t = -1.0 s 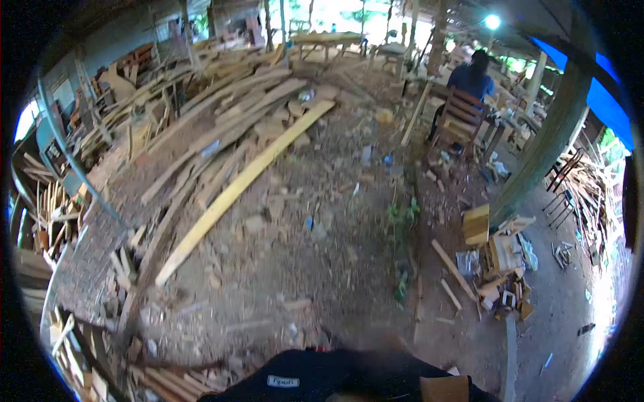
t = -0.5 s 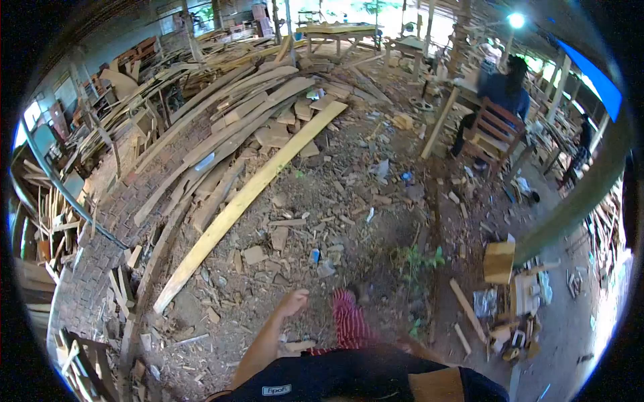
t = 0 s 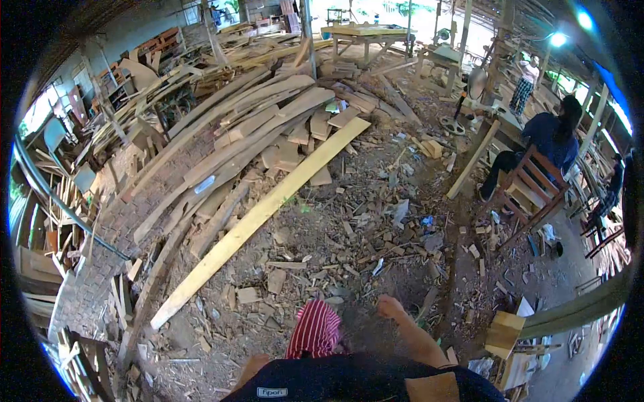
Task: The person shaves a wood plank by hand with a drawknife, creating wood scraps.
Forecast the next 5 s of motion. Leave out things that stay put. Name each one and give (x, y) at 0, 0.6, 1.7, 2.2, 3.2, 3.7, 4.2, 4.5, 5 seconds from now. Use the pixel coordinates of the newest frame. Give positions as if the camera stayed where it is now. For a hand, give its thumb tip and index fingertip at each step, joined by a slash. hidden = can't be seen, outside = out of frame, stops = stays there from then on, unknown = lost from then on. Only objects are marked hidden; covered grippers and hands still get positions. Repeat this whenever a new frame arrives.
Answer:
left hand: (266, 362)/(266, 363) (311, 209)/(309, 211) (354, 67)/(352, 58) (363, 60)/(364, 51) (358, 42)/(357, 37) (345, 36)/(343, 31) (340, 31)/(339, 27) (334, 30)/(332, 26) (322, 30)/(320, 26)
right hand: (378, 303)/(380, 309) (412, 273)/(414, 276) (375, 57)/(374, 55) (376, 26)/(371, 24) (366, 15)/(363, 15) (377, 24)/(377, 26) (370, 31)/(369, 31) (361, 31)/(359, 31) (348, 27)/(346, 26)

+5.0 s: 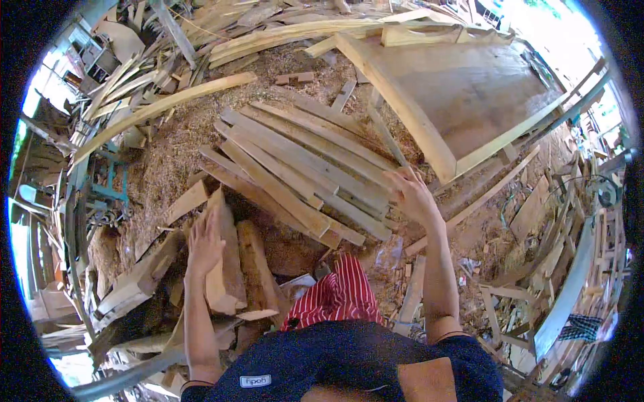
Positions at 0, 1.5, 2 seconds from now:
left hand: (224, 242)/(215, 210) (278, 44)/(285, 25) (277, 21)/(287, 8)
right hand: (396, 193)/(389, 174) (344, 53)/(345, 40) (338, 42)/(341, 36)

